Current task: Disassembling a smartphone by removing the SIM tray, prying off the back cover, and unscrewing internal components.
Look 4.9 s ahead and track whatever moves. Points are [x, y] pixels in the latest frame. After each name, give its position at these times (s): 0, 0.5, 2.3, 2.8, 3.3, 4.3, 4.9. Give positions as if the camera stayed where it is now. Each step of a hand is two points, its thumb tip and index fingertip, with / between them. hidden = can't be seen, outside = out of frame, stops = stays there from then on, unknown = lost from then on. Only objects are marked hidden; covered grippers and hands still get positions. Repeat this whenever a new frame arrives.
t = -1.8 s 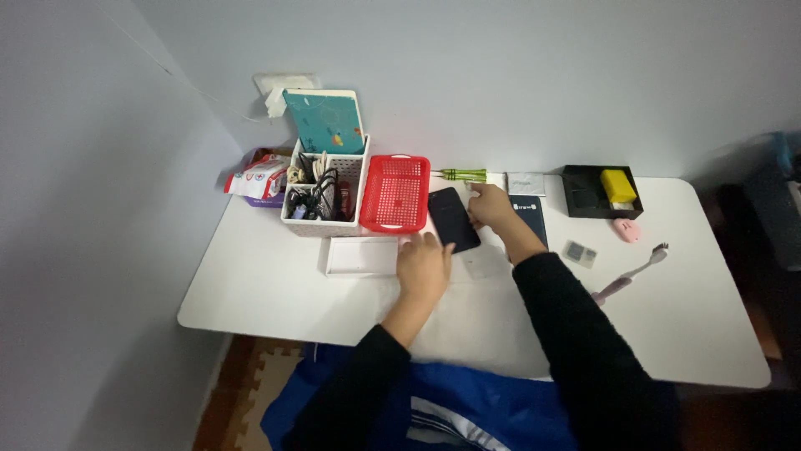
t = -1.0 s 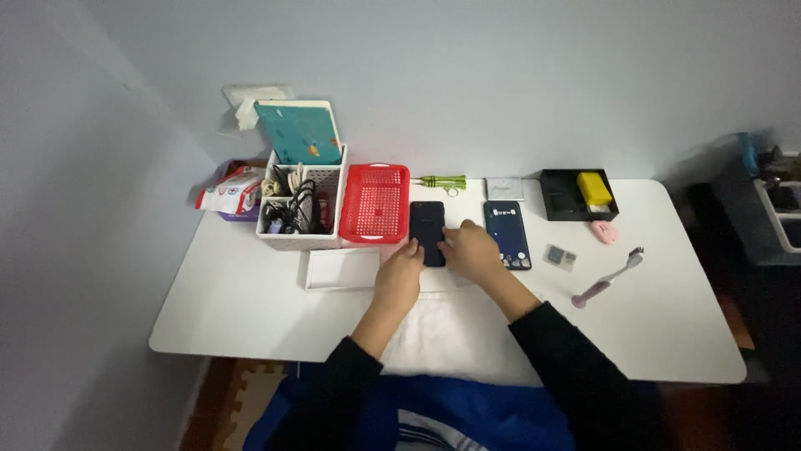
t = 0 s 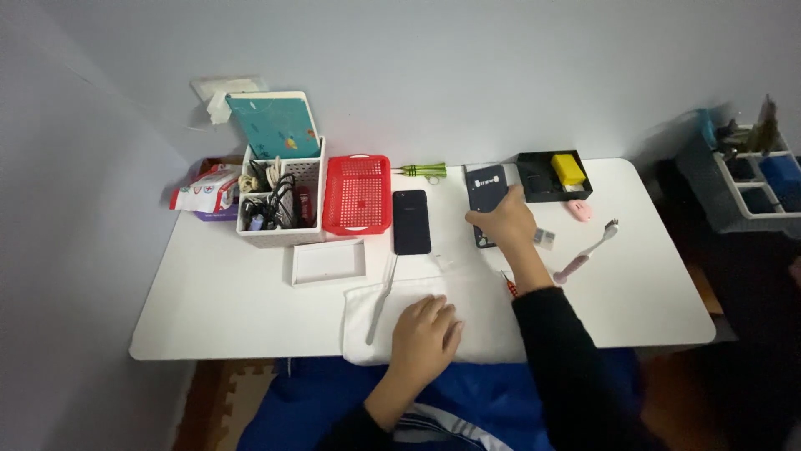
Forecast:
dark smartphone with stickers: [491, 205] [453, 315] [477, 322] [481, 325] [480, 330] [463, 318] [458, 318]
left hand: [460, 323]/[453, 310] [429, 338]/[413, 321] [436, 305]/[428, 297] [446, 311]/[433, 300] [449, 319]/[437, 306] [441, 347]/[443, 331] [447, 348]/[444, 309]
right hand: [468, 215]/[509, 194] [465, 345]/[428, 286] [515, 328]/[499, 315] [516, 343]/[501, 318] [508, 336]/[503, 319] [473, 352]/[470, 320] [465, 344]/[456, 306]

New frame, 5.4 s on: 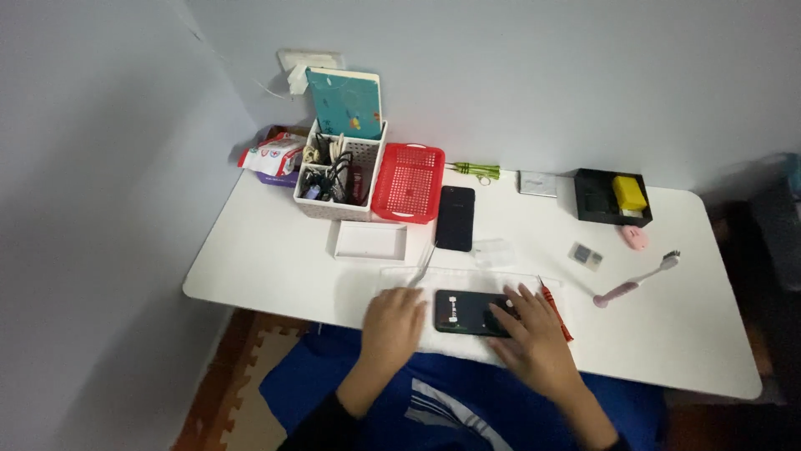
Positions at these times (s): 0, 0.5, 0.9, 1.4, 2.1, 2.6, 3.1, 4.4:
long silver metal tweezers: [414, 281] [407, 274] [469, 352] [522, 356] [597, 361] [605, 327] [591, 312] [608, 334]
left hand: [428, 306]/[423, 292] [401, 287]/[399, 290] [456, 362]/[459, 356] [516, 397]/[523, 408] [517, 348]/[515, 307] [508, 335]/[517, 301] [506, 344]/[509, 289] [501, 346]/[508, 295]
right hand: [490, 341]/[491, 307] [487, 383]/[482, 367] [491, 365]/[495, 332] [525, 377]/[533, 332] [582, 342]/[561, 332] [581, 309]/[568, 310] [573, 304]/[568, 301] [558, 323]/[556, 326]

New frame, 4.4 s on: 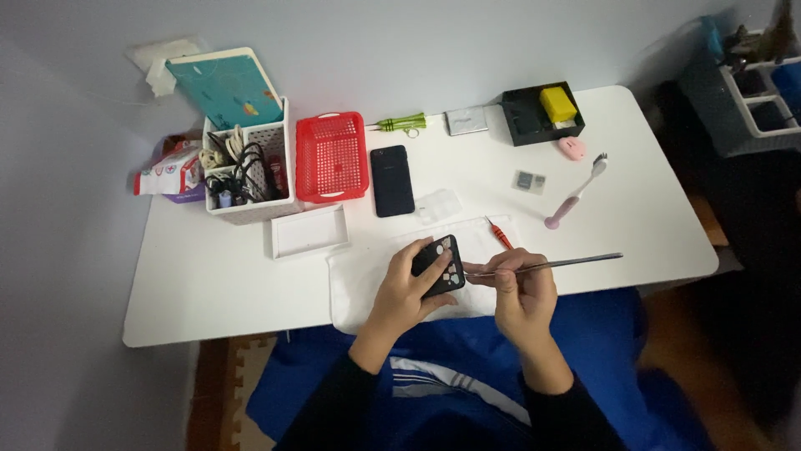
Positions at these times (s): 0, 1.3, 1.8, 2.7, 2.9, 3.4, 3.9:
long silver metal tweezers: [546, 264] [534, 296] [537, 302] [548, 236] stops
red precision screwdriver: [504, 241] [504, 241] [504, 241] [504, 241] [504, 241] [504, 241] [532, 256]
left hand: [459, 301]/[450, 250] [457, 293]/[449, 251] [457, 295]/[448, 251] [458, 288]/[456, 249] [464, 285]/[467, 248] stops
right hand: [496, 268]/[498, 270] [483, 287]/[485, 287] [484, 289]/[488, 288] [547, 251]/[554, 247] [536, 254]/[547, 243] [524, 261]/[507, 248] [556, 236]/[521, 252]

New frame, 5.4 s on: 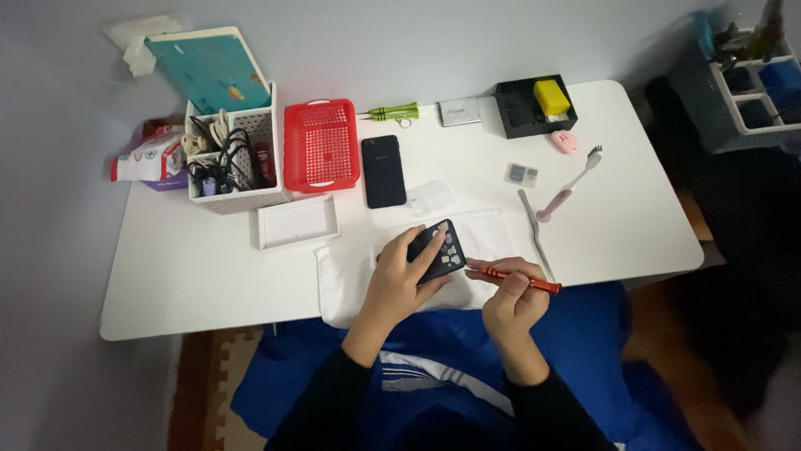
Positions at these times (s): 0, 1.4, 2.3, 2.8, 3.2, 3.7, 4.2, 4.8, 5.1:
red precision screwdriver: [516, 278] [500, 217] [513, 216] [510, 209] [515, 217] [513, 223] [516, 224] [518, 232] [519, 237]
left hand: [450, 276]/[443, 233] [453, 279]/[453, 240] [453, 280]/[452, 241] [453, 283]/[455, 245] stops
right hand: [521, 275]/[495, 270] [506, 205]/[487, 212] [522, 203]/[496, 214] [518, 195]/[495, 210] [523, 204]/[497, 216] [511, 213]/[488, 224] [522, 215]/[494, 225] [523, 226]/[498, 233] [520, 231]/[496, 238]

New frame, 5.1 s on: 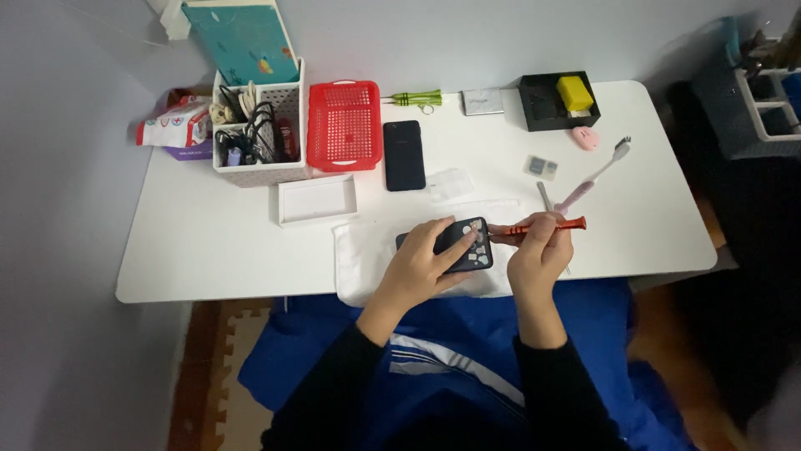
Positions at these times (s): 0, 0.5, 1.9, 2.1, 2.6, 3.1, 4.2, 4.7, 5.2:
red precision screwdriver: [539, 227] [540, 247] [540, 268] [539, 270] [541, 269] [538, 261] [524, 299] [523, 297] [532, 295]
left hand: [472, 271]/[477, 234] [472, 272]/[476, 232] [472, 267]/[472, 227] [472, 268]/[472, 228] [472, 266]/[473, 227] [476, 265]/[476, 241] [484, 267]/[487, 252] [487, 269]/[490, 255] [495, 268]/[500, 238]
right hand: [547, 217]/[521, 224] [542, 231]/[515, 243] [545, 262]/[517, 263] [539, 265]/[513, 263] [544, 261]/[514, 261] [546, 249]/[528, 259] [516, 288]/[514, 278] [512, 288]/[511, 277] [522, 286]/[520, 276]

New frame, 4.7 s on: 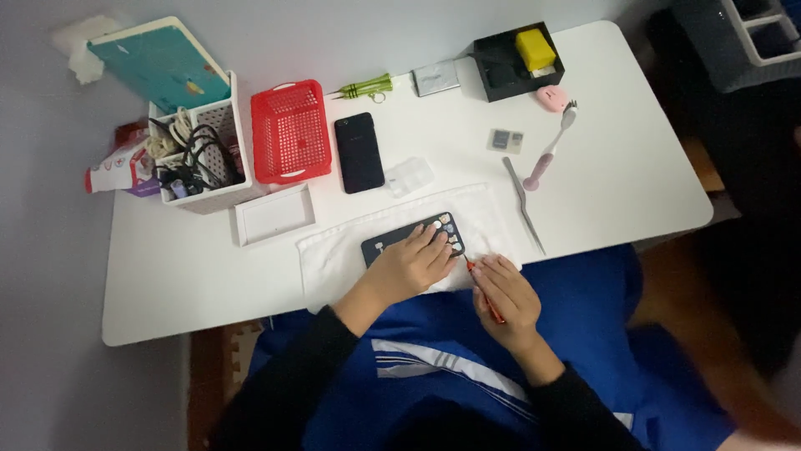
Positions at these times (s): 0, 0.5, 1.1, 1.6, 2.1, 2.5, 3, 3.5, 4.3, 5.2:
red precision screwdriver: [486, 291] [497, 287] [493, 289] [484, 294] [449, 302] [418, 309] [388, 319] [418, 360] [480, 190] [401, 196]
left hand: [454, 262]/[453, 248] [458, 261]/[459, 229] [459, 261]/[455, 223] [459, 263]/[463, 232] [461, 262]/[466, 236] [459, 262]/[462, 239] [459, 263]/[463, 240] [455, 261]/[462, 239] [454, 261]/[459, 239] [454, 261]/[452, 244]
right hand: [474, 283]/[471, 271] [486, 278]/[482, 268] [482, 281]/[476, 273] [469, 288]/[468, 275] [437, 302]/[432, 293] [414, 306]/[404, 298] [382, 312]/[373, 313] [401, 358]/[390, 339] [476, 169]/[473, 195] [384, 190]/[405, 201]

